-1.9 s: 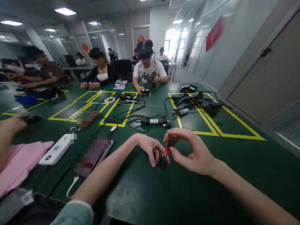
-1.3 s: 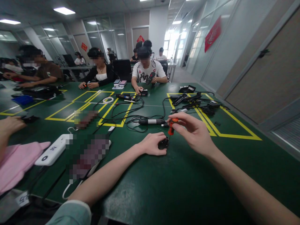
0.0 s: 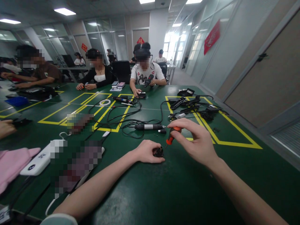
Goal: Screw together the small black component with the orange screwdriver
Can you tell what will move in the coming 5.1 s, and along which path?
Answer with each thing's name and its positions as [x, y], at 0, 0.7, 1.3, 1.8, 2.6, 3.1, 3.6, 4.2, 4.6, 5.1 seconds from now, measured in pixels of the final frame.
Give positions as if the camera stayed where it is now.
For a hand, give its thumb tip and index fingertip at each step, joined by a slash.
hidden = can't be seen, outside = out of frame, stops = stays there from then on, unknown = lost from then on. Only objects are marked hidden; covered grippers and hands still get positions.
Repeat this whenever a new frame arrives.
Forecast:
orange and black screwdriver: [171, 138] [172, 143] [171, 142] [173, 144] [174, 145] [175, 146] [172, 145] [172, 146] [174, 143] [175, 142]
left hand: [164, 161]/[157, 155] [164, 166]/[157, 160] [164, 165]/[158, 158] [164, 164]/[157, 159] [165, 165]/[158, 158] [166, 166]/[159, 158] [168, 168]/[156, 159] [167, 168]/[156, 159] [166, 166]/[155, 158] [165, 166]/[155, 158]
right hand: [171, 130]/[167, 129] [172, 136]/[161, 128] [170, 138]/[164, 132] [171, 137]/[168, 135] [172, 138]/[172, 138] [175, 137]/[172, 138] [172, 138]/[167, 138] [167, 139]/[165, 134] [167, 138]/[173, 139] [164, 141]/[171, 139]

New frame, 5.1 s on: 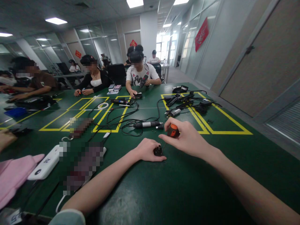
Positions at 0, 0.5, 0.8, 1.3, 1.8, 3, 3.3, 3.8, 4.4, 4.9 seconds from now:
right hand: [160, 135]/[167, 133] [159, 137]/[167, 139] [161, 139]/[163, 139] [162, 143]/[162, 142] [164, 145]/[162, 141] [166, 139]/[157, 122] [165, 131]/[160, 127] [167, 126]/[165, 127] [167, 129]/[162, 130] [166, 128]/[163, 128]

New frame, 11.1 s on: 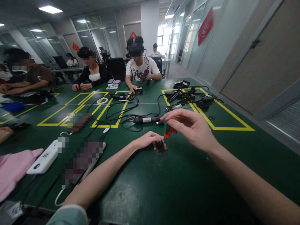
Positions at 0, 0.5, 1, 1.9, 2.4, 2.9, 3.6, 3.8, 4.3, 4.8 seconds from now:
right hand: [165, 121]/[165, 122] [168, 117]/[163, 123] [166, 120]/[160, 118] [164, 123]/[160, 122] [166, 121]/[163, 126] [168, 117]/[163, 124] [168, 119]/[161, 121] [167, 122]/[162, 122] [168, 119]/[161, 119] [168, 119]/[160, 117]

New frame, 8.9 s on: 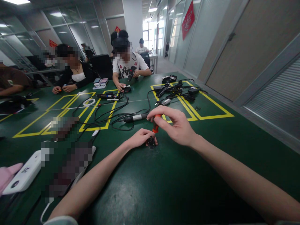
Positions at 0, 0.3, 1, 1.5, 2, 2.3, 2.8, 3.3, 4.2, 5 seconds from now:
orange and black screwdriver: [156, 127] [156, 127] [159, 127] [149, 127] [155, 127] [153, 128] [156, 129] stops
small black component: [151, 141] [151, 141] [152, 141] [144, 141] [151, 141] [151, 141] [155, 142] [153, 142] stops
right hand: [153, 118]/[147, 121] [153, 119]/[145, 118] [154, 116]/[146, 120] [149, 118]/[141, 118] [150, 120]/[143, 118] [152, 121]/[144, 119] [154, 121]/[146, 119] [156, 118]/[149, 115] [155, 118]/[151, 119] [157, 118]/[151, 120]

